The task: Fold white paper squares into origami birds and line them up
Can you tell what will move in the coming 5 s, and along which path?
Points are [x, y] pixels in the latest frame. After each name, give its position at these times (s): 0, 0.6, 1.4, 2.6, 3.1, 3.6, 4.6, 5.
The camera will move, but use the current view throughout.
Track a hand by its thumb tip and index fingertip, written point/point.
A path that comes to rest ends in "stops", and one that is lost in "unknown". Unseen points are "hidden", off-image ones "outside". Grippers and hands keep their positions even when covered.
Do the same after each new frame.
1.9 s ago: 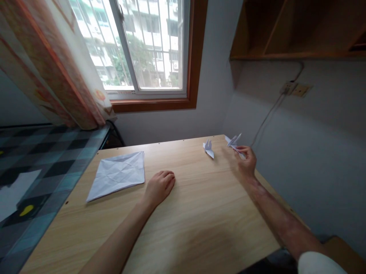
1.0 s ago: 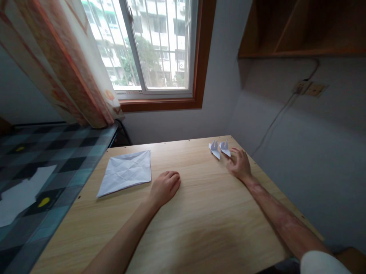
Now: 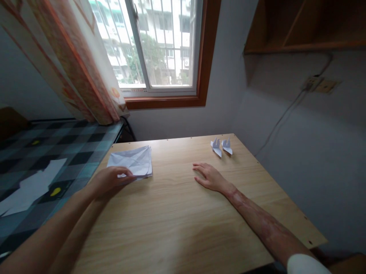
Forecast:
white paper square: [148, 163] [169, 163] [188, 171] [187, 171] [189, 174] [184, 175] [184, 174] [186, 171]
right hand: [197, 178]/[192, 171] [196, 182]/[195, 161] [204, 171]/[203, 177] [199, 169]/[197, 173] [199, 169]/[197, 168] [195, 190]/[189, 173] [196, 183]/[189, 176] [198, 185]/[189, 185]

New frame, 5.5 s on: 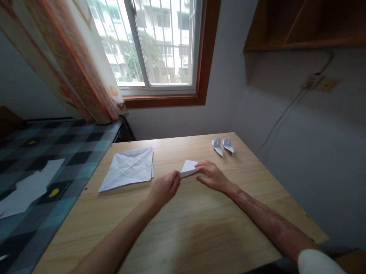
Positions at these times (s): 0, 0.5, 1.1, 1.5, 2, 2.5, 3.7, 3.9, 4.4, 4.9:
white paper square: [189, 168] [189, 173] [187, 176] [187, 176] [189, 175] [191, 174] [185, 177] [185, 177] [186, 180] [184, 177]
left hand: [179, 178]/[180, 182] [177, 176]/[180, 171] [179, 181]/[187, 171] [181, 182]/[187, 171] [185, 183]/[187, 171] [188, 179]/[188, 174] [174, 180]/[182, 175] [179, 181]/[180, 174] stops
right hand: [198, 177]/[195, 170] [195, 165]/[196, 161] [193, 189]/[187, 172] [183, 188]/[183, 165] [196, 196]/[192, 173] [197, 191]/[193, 173] [197, 177]/[189, 174] [195, 180]/[189, 176] [188, 175]/[188, 171] [187, 172]/[190, 173]

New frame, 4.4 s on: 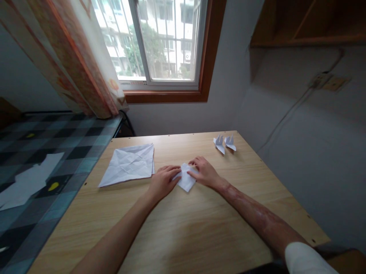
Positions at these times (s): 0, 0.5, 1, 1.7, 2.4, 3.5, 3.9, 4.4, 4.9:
white paper square: [186, 177] [185, 175] [180, 173] [181, 173] [182, 173] [182, 169] [184, 171] stops
left hand: [180, 177]/[183, 173] [180, 177]/[182, 173] [174, 171]/[176, 169] [176, 172]/[177, 168] [178, 174]/[185, 170] [180, 181]/[183, 184] [177, 180]/[182, 179] [179, 178]/[179, 174] [176, 174]/[179, 172]
right hand: [189, 173]/[189, 168] [188, 170]/[191, 170] [185, 178]/[179, 170] [185, 177]/[178, 168] [188, 173]/[180, 169] [187, 169]/[182, 157] [188, 169]/[188, 169] [189, 167]/[188, 160] [191, 165]/[191, 165]

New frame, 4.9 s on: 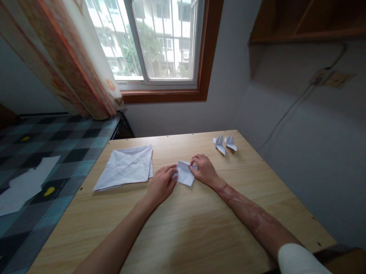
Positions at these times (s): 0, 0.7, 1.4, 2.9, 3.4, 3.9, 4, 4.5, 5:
white paper square: [185, 174] [181, 177] [180, 176] [181, 175] [180, 172] [181, 172] [181, 172] [177, 175] [182, 171]
left hand: [176, 176]/[178, 174] [172, 174]/[176, 172] [169, 174]/[175, 172] [174, 174]/[178, 172] [180, 177]/[177, 176] [177, 175]/[178, 176] [177, 175]/[176, 177] [167, 170]/[167, 164] [176, 177]/[179, 175]
right hand: [190, 166]/[191, 166] [188, 174]/[187, 172] [184, 176]/[186, 165] [185, 181]/[178, 171] [183, 181]/[177, 169] [187, 175]/[182, 167] [187, 174]/[182, 161] [184, 181]/[178, 175] [187, 176]/[185, 177]

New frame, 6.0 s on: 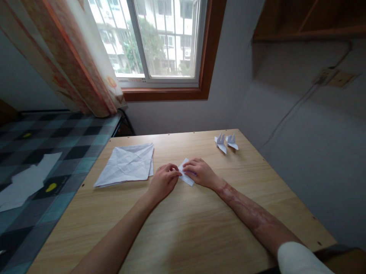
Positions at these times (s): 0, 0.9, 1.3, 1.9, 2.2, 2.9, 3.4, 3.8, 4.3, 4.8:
white paper square: [185, 173] [187, 174] [189, 174] [189, 181] [191, 184] [188, 174] [186, 171] stops
left hand: [178, 175]/[183, 176] [181, 177]/[184, 177] [180, 176]/[186, 172] [179, 175]/[182, 168] [180, 178]/[182, 170] [180, 177]/[177, 176] [179, 174]/[175, 173] [179, 177]/[178, 175] [178, 175]/[180, 175] [181, 180]/[183, 180]
right hand: [185, 174]/[182, 172] [185, 177]/[183, 171] [186, 171]/[187, 164] [187, 180]/[188, 166] [190, 183]/[192, 173] [188, 178]/[186, 165] [184, 174]/[187, 174] [183, 174]/[188, 176] [189, 177]/[185, 177] [189, 184]/[188, 182]

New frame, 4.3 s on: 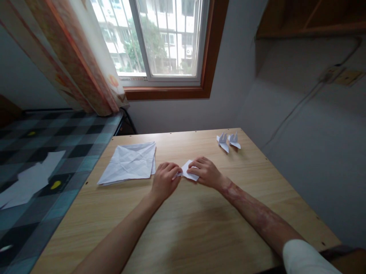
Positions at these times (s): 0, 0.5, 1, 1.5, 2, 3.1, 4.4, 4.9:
left hand: [180, 174]/[182, 174] [184, 178]/[185, 179] [186, 181]/[186, 182] [179, 177]/[182, 176] [181, 173]/[180, 174] [180, 172]/[182, 174] [178, 173]/[183, 172] [183, 173]/[184, 174]
right hand: [191, 176]/[187, 176] [191, 183]/[190, 181] [191, 179]/[197, 181] [191, 179]/[192, 177] [189, 181]/[191, 159] [187, 179]/[186, 175] [189, 173]/[184, 171] [187, 172]/[188, 174]

